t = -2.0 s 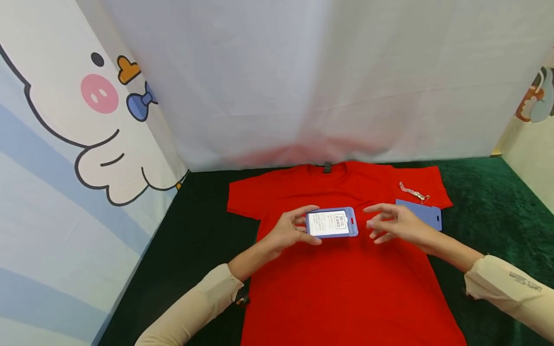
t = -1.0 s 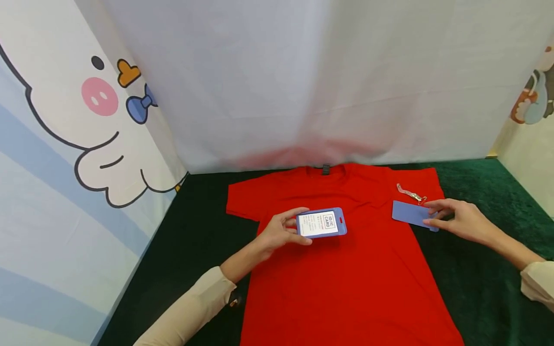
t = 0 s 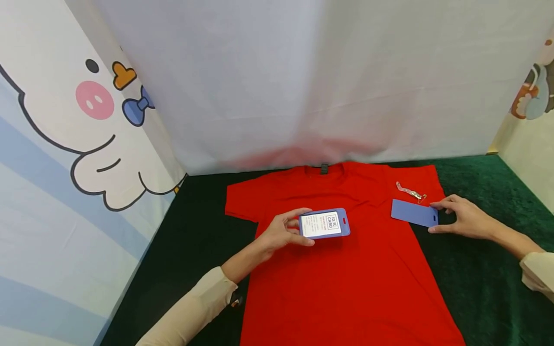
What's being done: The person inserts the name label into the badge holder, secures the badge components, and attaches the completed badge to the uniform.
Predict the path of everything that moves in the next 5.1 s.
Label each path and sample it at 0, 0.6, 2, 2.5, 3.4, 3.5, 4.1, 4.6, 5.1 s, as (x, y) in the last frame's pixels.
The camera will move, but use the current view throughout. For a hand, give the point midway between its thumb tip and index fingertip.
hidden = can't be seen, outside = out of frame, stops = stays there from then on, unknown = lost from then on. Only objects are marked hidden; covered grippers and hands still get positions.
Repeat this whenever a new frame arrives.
blue badge back cover: (415, 213) (413, 215) (392, 212) (373, 218) (363, 224) stops
right hand: (418, 216) (416, 219) (397, 214) (378, 217) (367, 222) stops

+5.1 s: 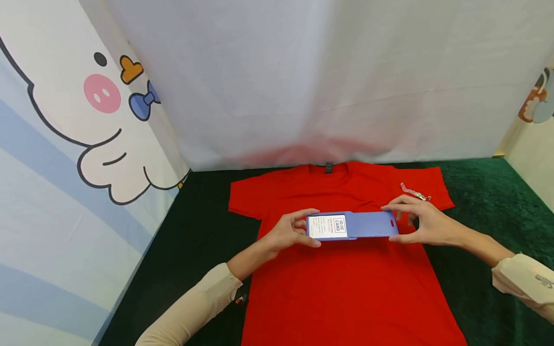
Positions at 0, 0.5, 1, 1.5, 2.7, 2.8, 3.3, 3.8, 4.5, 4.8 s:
blue badge back cover: (371, 224) (369, 226) (363, 225) (355, 226) (345, 228) (346, 228) (350, 228) stops
white ID card: (328, 226) (328, 226) (326, 227) (321, 228) (315, 228) (316, 228) (318, 229) stops
right hand: (376, 223) (374, 224) (368, 224) (361, 224) (353, 225) (354, 226) (359, 226) stops

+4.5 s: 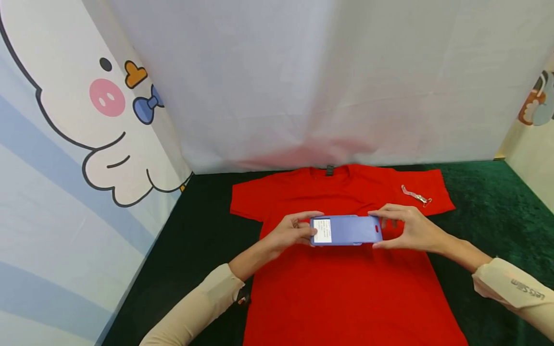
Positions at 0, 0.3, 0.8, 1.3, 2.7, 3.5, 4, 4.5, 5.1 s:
blue badge holder frame: (336, 231) (336, 230) (338, 231) (339, 232) (345, 232) stops

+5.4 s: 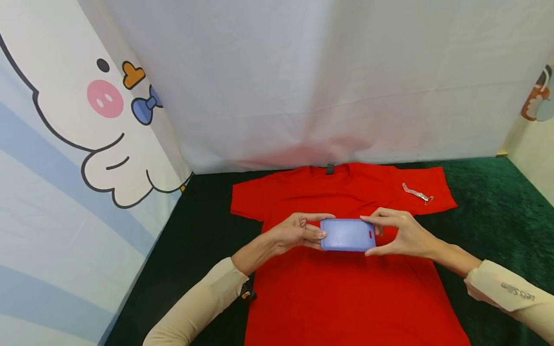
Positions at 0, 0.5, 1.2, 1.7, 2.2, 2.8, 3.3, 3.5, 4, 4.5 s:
blue badge holder frame: (347, 235) (344, 233) (344, 229) (340, 226) (335, 225) (334, 227) (333, 227) (333, 227) stops
blue badge back cover: (349, 235) (345, 233) (344, 228) (341, 226) (336, 225) (334, 227) (333, 227) (334, 227) (334, 222) (337, 224)
metal badge clip with clear strap: (418, 194) (418, 194) (418, 194) (418, 194) (418, 194) (418, 194) (414, 192) (413, 194) (384, 209) (368, 225)
left hand: (324, 222) (321, 225) (320, 223) (317, 221) (310, 218) stops
right hand: (355, 234) (353, 230) (354, 223) (353, 219) (391, 189) (404, 190) (404, 193) (403, 195) (380, 209) (364, 224)

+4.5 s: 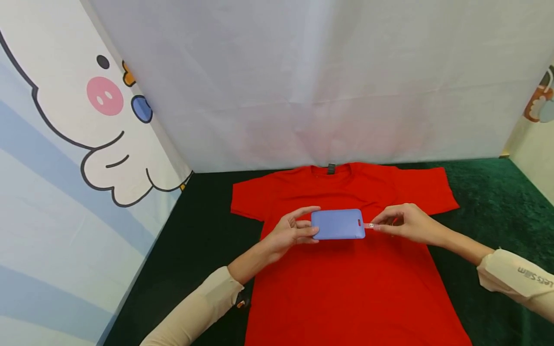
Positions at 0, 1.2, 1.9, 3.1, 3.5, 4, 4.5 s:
metal badge clip with clear strap: (370, 226) (366, 227) (366, 226) (358, 227) (356, 227) (359, 228) (361, 228)
right hand: (365, 225) (360, 225) (358, 224) (349, 228) stops

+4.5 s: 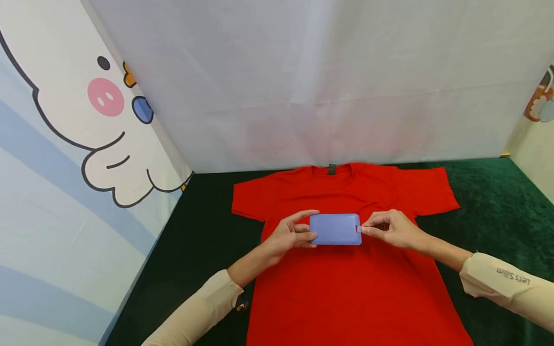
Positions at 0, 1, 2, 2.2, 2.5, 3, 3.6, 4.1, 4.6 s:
blue badge holder frame: (335, 230) (333, 226) (345, 225) (346, 226) (353, 225) (349, 226) (346, 226) (355, 246) (352, 250)
metal badge clip with clear strap: (361, 229) (369, 224) (368, 218) (365, 216) (363, 208) (351, 207) (348, 205) (347, 210) (345, 213)
white ID card: hidden hidden hidden hidden (352, 227) (349, 228) (346, 228) (356, 248) (353, 253)
left hand: (312, 220) (310, 218) (319, 222) (325, 225) (331, 218) (336, 195) (335, 194) (335, 197) (333, 202)
right hand: (353, 228) (362, 222) (368, 211) (364, 209) (358, 201) (345, 201) (346, 197) (341, 199) (341, 203)

